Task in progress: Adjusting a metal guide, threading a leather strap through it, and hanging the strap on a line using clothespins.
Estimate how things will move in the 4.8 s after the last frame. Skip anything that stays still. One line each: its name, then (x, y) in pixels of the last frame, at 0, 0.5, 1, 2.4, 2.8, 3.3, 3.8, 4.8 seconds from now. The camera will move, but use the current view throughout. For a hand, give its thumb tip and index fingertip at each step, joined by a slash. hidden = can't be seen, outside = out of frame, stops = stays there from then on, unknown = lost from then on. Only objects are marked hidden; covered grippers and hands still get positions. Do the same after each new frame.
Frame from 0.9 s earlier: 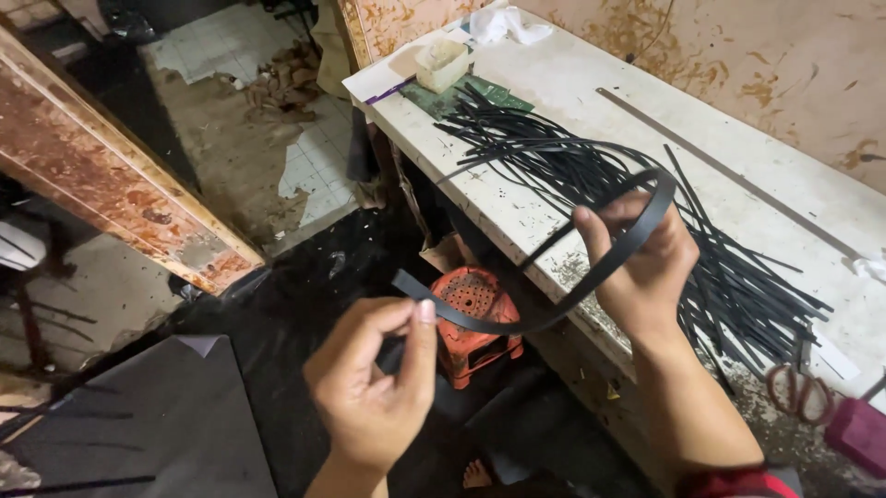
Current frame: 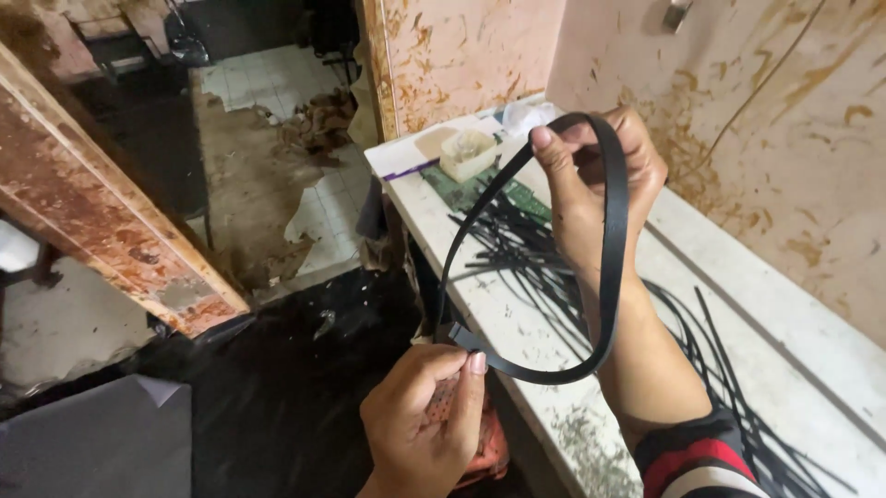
black leather strap: (608, 141) outside outside outside outside outside outside outside
left hand: (475, 361)/(474, 368) (504, 257)/(497, 262) (529, 207)/(526, 216) outside outside outside outside outside
right hand: (538, 129)/(569, 152) outside outside outside outside outside outside outside

